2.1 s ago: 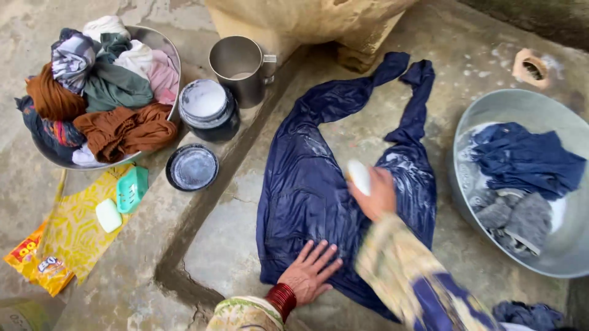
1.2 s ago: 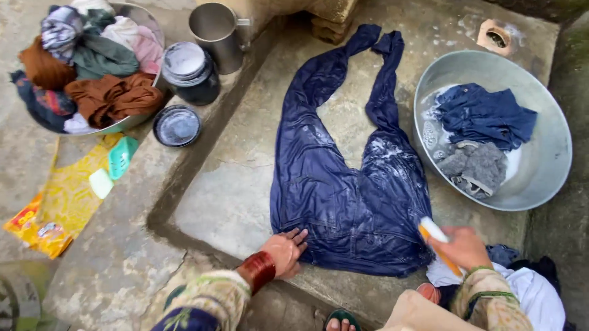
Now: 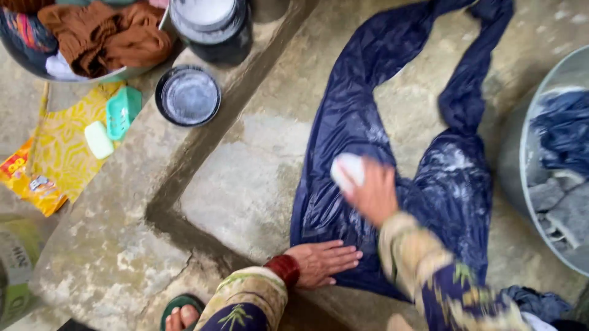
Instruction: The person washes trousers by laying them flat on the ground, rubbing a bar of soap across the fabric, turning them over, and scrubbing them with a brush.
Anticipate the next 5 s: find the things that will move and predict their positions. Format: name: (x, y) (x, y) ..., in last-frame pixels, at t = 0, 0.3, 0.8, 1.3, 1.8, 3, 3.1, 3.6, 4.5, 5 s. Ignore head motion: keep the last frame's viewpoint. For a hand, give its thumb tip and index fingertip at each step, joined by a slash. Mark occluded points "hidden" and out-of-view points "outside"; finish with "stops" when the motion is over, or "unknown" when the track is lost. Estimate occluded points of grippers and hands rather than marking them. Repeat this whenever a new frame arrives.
navy blue trousers: (396, 202) (354, 215) (352, 216) (346, 212) (341, 193) (388, 178) (381, 198) (395, 153) (395, 176) (391, 162)
white and orange scrub brush: (349, 172) (338, 137) (319, 113) (314, 108) (348, 104) (364, 211) (393, 152) (370, 177) (325, 222) (337, 185)
left hand: (332, 287)/(354, 266) (333, 290)/(353, 268) (332, 288)/(352, 265) (326, 290)/(350, 271) (321, 268)/(346, 254) (356, 268)/(376, 251) (359, 269)/(381, 252) (355, 268)/(376, 252) stops
right hand: (347, 188)/(341, 160) (337, 172)/(330, 144) (317, 150)/(310, 123) (311, 147)/(311, 124) (343, 120)/(364, 94) (364, 221)/(357, 192) (385, 171)/(385, 143) (373, 184)/(375, 159) (341, 181)/(335, 160) (345, 178)/(344, 152)

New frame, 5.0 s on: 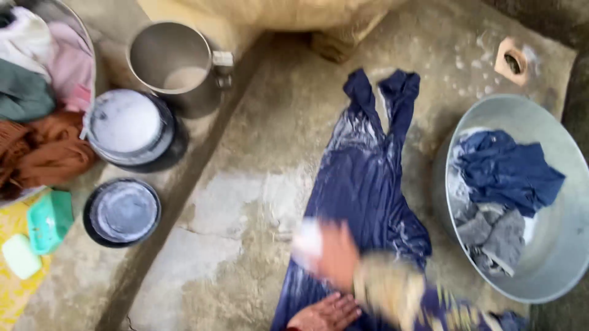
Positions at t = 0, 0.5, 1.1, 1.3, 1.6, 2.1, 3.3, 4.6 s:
navy blue trousers: (359, 202) (347, 249) (321, 275) (315, 266) (338, 287) (333, 276) (346, 229) (315, 261)
white and orange scrub brush: (308, 243) (346, 173) (425, 298) (400, 328) outside outside (427, 232) (369, 275)
left hand: (338, 325)/(356, 306) (322, 275)/(307, 248) (250, 215)/(244, 209) (210, 208)/(206, 200) (338, 292)/(351, 259) (356, 196)/(356, 180) (388, 71)/(373, 53) outside
right hand: (316, 233)/(310, 205) (342, 185)/(365, 151) (414, 301)/(415, 285) outside/(385, 314) outside/(374, 330) outside (416, 237)/(432, 215) (352, 277)/(365, 243)

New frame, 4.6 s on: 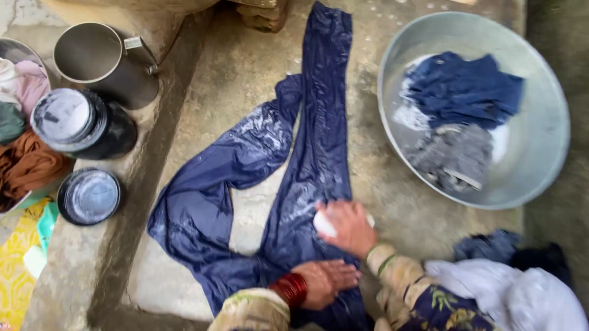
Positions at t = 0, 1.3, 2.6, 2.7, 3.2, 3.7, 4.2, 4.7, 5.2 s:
navy blue trousers: (290, 225) (308, 215) (301, 183) (304, 183) (312, 195) (306, 241) (292, 232) (308, 198) (317, 194)
white and orange scrub brush: (331, 222) (316, 98) (318, 115) (329, 148) (343, 219) (390, 260) (324, 221) (322, 155) (316, 100)
left hand: (331, 295)/(354, 278) (313, 285)/(331, 267) (309, 244)/(307, 218) (299, 225)/(291, 200) (300, 192)/(297, 185) (293, 227)/(302, 211) (321, 264)/(334, 246) (319, 245)/(328, 220) (321, 250)/(331, 227)
right hand: (320, 228)/(321, 194) (302, 117)/(311, 87) (309, 121)/(326, 99) (319, 153)/(335, 143) (329, 208)/(341, 205) (371, 259)/(369, 252) (318, 226)/(321, 198) (322, 165)/(324, 137) (310, 124)/(319, 95)

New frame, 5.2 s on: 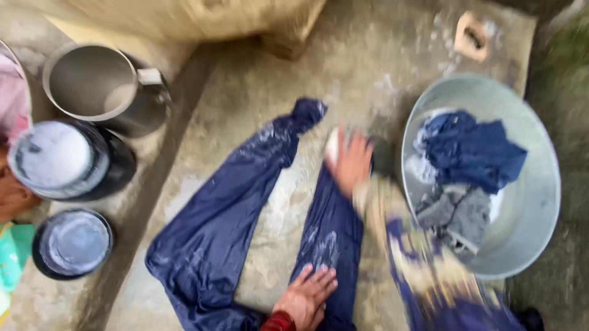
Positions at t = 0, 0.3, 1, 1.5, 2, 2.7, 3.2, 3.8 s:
navy blue trousers: (322, 244) (325, 252) (328, 251) (324, 250) (323, 248) outside (214, 295) (237, 321)
white and orange scrub brush: (336, 147) (329, 179) (345, 115) (368, 123) (336, 131) (249, 267) (232, 301) outside
left hand: (323, 312)/(336, 286) (331, 319)/(343, 293) (332, 318)/(344, 291) (331, 319)/(341, 291) (330, 317)/(341, 290) outside/(199, 312) (166, 253)/(164, 224) (142, 297)/(149, 276)
right hand: (325, 171)/(340, 142) (321, 188)/(327, 161) (332, 127)/(344, 101) (353, 134)/(372, 113) (319, 147)/(330, 120) (236, 248)/(255, 244) (223, 286)/(223, 269) outside

